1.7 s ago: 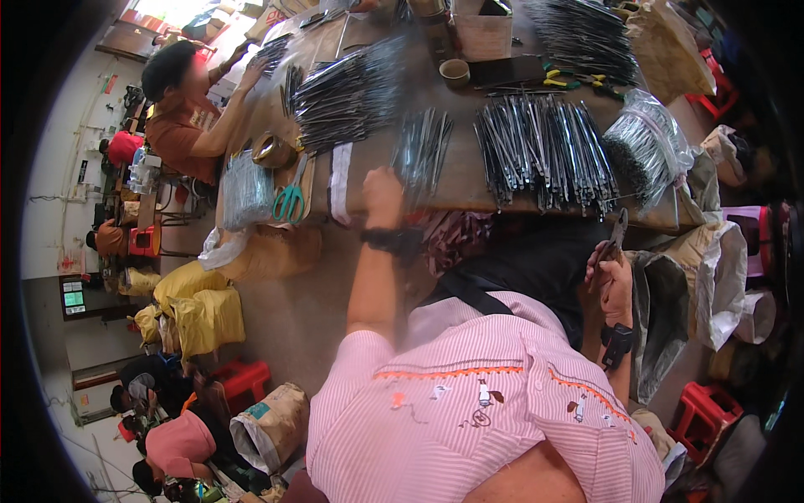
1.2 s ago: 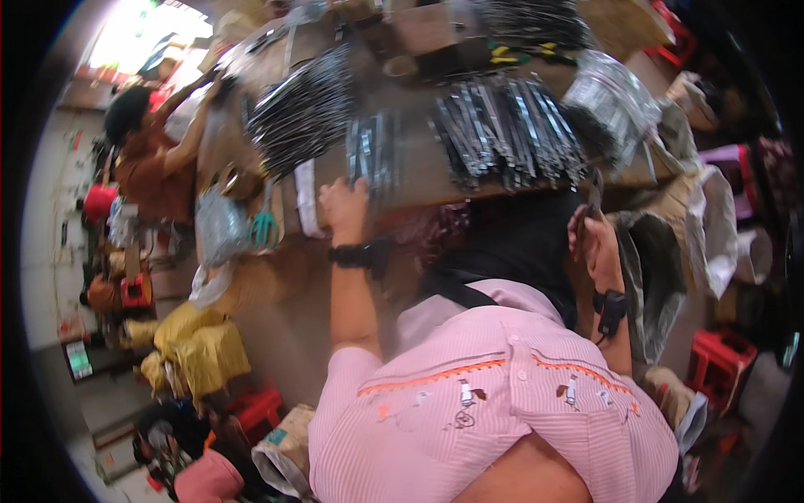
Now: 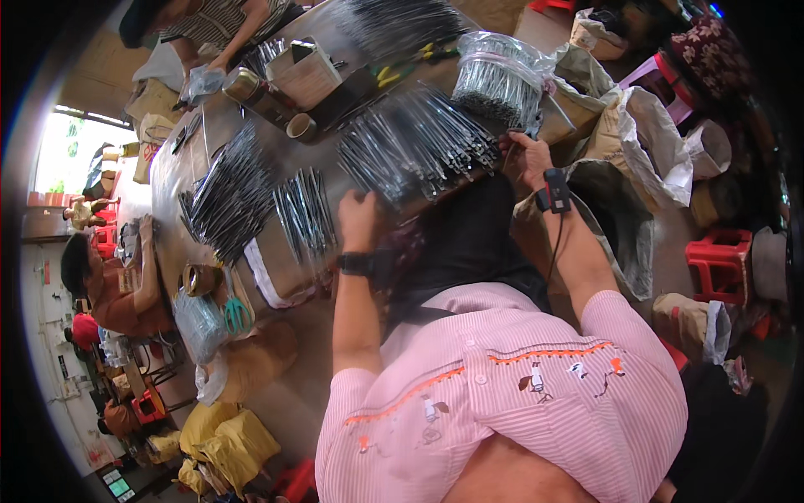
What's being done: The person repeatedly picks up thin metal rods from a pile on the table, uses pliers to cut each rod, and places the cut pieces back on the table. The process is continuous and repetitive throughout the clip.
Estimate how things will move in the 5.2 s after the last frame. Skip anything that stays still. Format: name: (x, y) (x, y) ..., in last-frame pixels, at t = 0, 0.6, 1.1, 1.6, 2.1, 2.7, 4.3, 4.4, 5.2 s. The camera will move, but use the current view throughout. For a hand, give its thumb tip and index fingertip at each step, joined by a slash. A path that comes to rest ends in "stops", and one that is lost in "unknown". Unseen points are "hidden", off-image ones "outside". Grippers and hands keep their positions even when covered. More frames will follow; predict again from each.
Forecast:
pliers: (533, 128) (565, 154) (560, 160) (564, 154) (565, 152) (564, 179) (551, 197) stops
thin metal rod: hidden hidden hidden hidden (516, 117) (521, 149) (534, 204) stops
left hand: (371, 192)/(364, 198) (366, 192)/(363, 201) (359, 188)/(351, 199) (514, 144)/(517, 138) (523, 140)/(518, 140) (473, 153)/(471, 160) (364, 199)/(357, 204) (366, 196)/(359, 202) (362, 188)/(364, 188)
right hand: (511, 133)/(507, 132) (556, 143)/(552, 143) (556, 148)/(553, 149) (554, 146)/(551, 147) (552, 147)/(550, 147) (548, 175)/(541, 169) (549, 192)/(546, 189) (549, 193)/(545, 190) (544, 190)/(537, 192)

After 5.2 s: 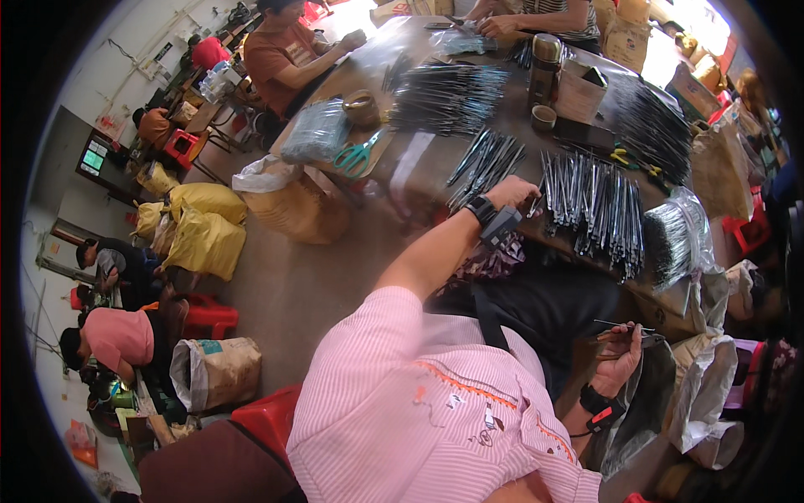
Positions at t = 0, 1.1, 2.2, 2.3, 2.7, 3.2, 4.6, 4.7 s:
pliers: (634, 338) (646, 314) (658, 304) (658, 305) (649, 300) (629, 300) (603, 316) (593, 315)
thin metal rod: (624, 326) (623, 308) (613, 287) (616, 289) (615, 289) (589, 294) (605, 287) (605, 288)
flat metal rib: (538, 195) (562, 206) (568, 241) (572, 245) (573, 246) (571, 256) (588, 341) (588, 341)
left hand: (538, 196)/(537, 198) (552, 233)/(559, 235) (558, 282)/(560, 272) (563, 286)/(565, 275) (567, 289)/(568, 280) (550, 307)/(562, 297) (574, 288)/(586, 282) (575, 288)/(587, 283)
right hand: (638, 327)/(633, 324) (643, 305)/(644, 304) (638, 289)/(641, 288) (639, 291)/(641, 288) (625, 287)/(627, 283) (608, 290)/(612, 286) (580, 341)/(580, 311) (572, 338)/(577, 308)

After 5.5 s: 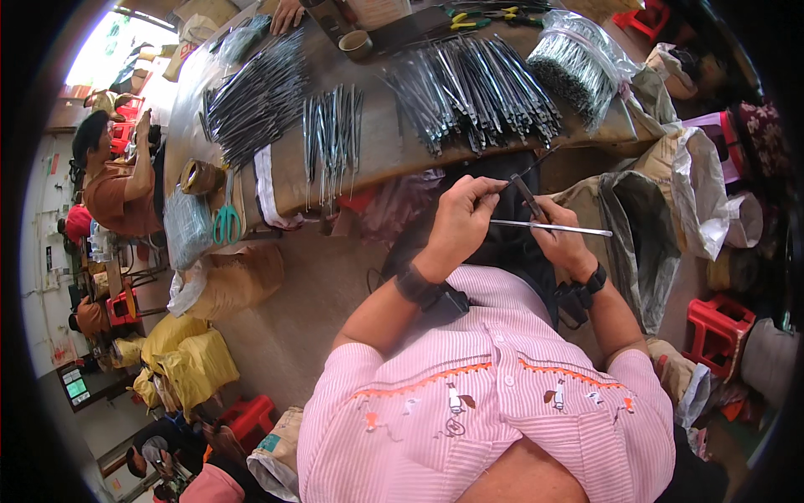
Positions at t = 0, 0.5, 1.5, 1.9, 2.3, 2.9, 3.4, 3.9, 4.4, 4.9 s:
pliers: (529, 200) (512, 179) (534, 188) (585, 185) (626, 143) (623, 141) (609, 145) (578, 162) (546, 174) (565, 164)
thin metal rod: (519, 176) (464, 161) hidden hidden hidden hidden hidden hidden hidden hidden
flat metal rib: (548, 226) (469, 153) hidden hidden hidden hidden hidden hidden hidden hidden
flat metal rib: (399, 122) (399, 122) (399, 121) (399, 144) (424, 140) (394, 145) (457, 152) (481, 153) (470, 162) (495, 161)
thin metal rod: hidden hidden hidden hidden hidden (609, 121) (601, 130) (551, 171) (540, 169) (524, 187)
left hand: (495, 196)/(502, 183) (444, 185)/(443, 170) (403, 134)/(401, 133) (399, 163)/(403, 162) (422, 177)/(419, 173) (398, 191)/(394, 182) (455, 203)/(456, 186) (500, 206)/(494, 194) (493, 204)/(488, 193) (500, 229)/(507, 211)
right hand: (535, 222)/(530, 204) (518, 211)/(505, 186) (534, 220)/(518, 198) (588, 191)/(571, 186) (607, 142)/(607, 142) (610, 134)/(605, 132) (592, 144)/(589, 145) (547, 171)/(548, 166) (516, 186)/(518, 178) (537, 175)/(535, 165)

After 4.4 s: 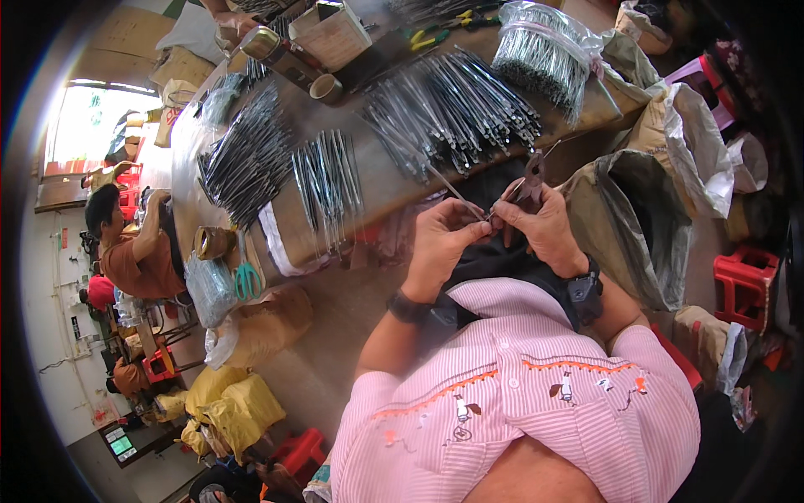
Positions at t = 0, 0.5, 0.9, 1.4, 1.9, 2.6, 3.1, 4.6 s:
pliers: (530, 184) (549, 167) (536, 175) (542, 199) (524, 208) (512, 208) (513, 208) (514, 215)
flat metal rib: (454, 190) (479, 182) (488, 187) (528, 231) (540, 245) (535, 229) (534, 219) hidden
thin metal rod: (524, 180) (513, 200) (502, 216) (502, 191) (511, 183) (494, 185) (488, 186) hidden
left hand: (485, 224)/(479, 214) (497, 246)/(502, 227) (487, 222)/(493, 223) (485, 221)/(488, 209) (481, 216)/(489, 196) (476, 211)/(481, 195) (474, 211)/(474, 194) (577, 424)/(632, 419)
right hand: (503, 203)/(504, 194) (523, 186)/(520, 176) (510, 195)/(510, 187) (544, 190)/(526, 203) (534, 249)/(512, 201) (532, 238)/(508, 198) (531, 230)/(512, 202) (524, 246)/(503, 221)

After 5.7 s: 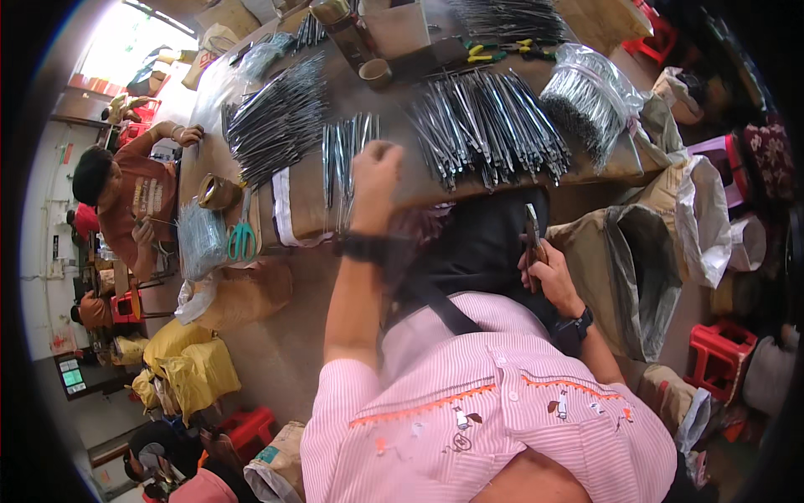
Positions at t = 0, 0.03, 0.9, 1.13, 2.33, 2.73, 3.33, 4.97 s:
pliers: (533, 235) (534, 234) (612, 183) (625, 171) (573, 181) (548, 202) (560, 186) (532, 226)
flat metal rib: hidden hidden (404, 142) (416, 156) (475, 188) (479, 188) (504, 197) (552, 241)
thin metal rod: hidden hidden hidden (610, 155) (551, 192) (550, 197) (521, 218) (523, 202)
left hand: (397, 150)/(397, 152) (408, 146)/(407, 152) (398, 169)/(406, 166) (409, 179)/(412, 174) (481, 228)/(481, 217) (499, 226)/(494, 217) (505, 255)/(511, 237) (502, 219)/(510, 209)
right hand: (535, 267)/(521, 241) (535, 266)/(521, 241) (600, 183)/(596, 183) (608, 165)/(606, 168) (550, 195)/(549, 185) (515, 214)/(520, 204) (532, 199)/(528, 189) (546, 251)/(535, 230)

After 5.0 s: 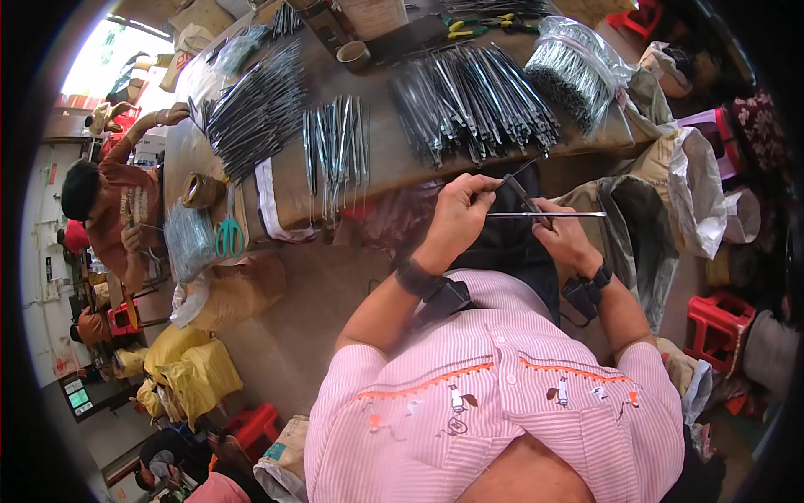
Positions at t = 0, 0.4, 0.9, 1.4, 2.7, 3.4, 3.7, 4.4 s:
pliers: (524, 200) (517, 189) (520, 178) (510, 184) (622, 157) (595, 135) (554, 150) (563, 140)
flat metal rib: (545, 214) (508, 165) hidden hidden hidden hidden hidden hidden
thin metal rod: (513, 175) (489, 175) hidden hidden hidden hidden hidden hidden
flat metal rib: hidden hidden hidden hidden (381, 165) (446, 161) (469, 157) (454, 165)
thin metal rod: hidden hidden hidden hidden (614, 128) (575, 135) (525, 164) (513, 162)
left hand: (492, 194)/(500, 183) (475, 198)/(467, 179) (339, 164)/(330, 164) (404, 138)/(392, 134) (376, 186)/(384, 173) (446, 202)/(449, 186) (478, 202)/(476, 190) (479, 206)/(475, 193)
right hand: (540, 225)/(527, 204) (527, 217)/(516, 199) (522, 211)/(505, 184) (516, 222)/(495, 194) (620, 144)/(612, 146) (578, 137)/(574, 136) (526, 165)/(529, 155) (525, 149)/(527, 137)

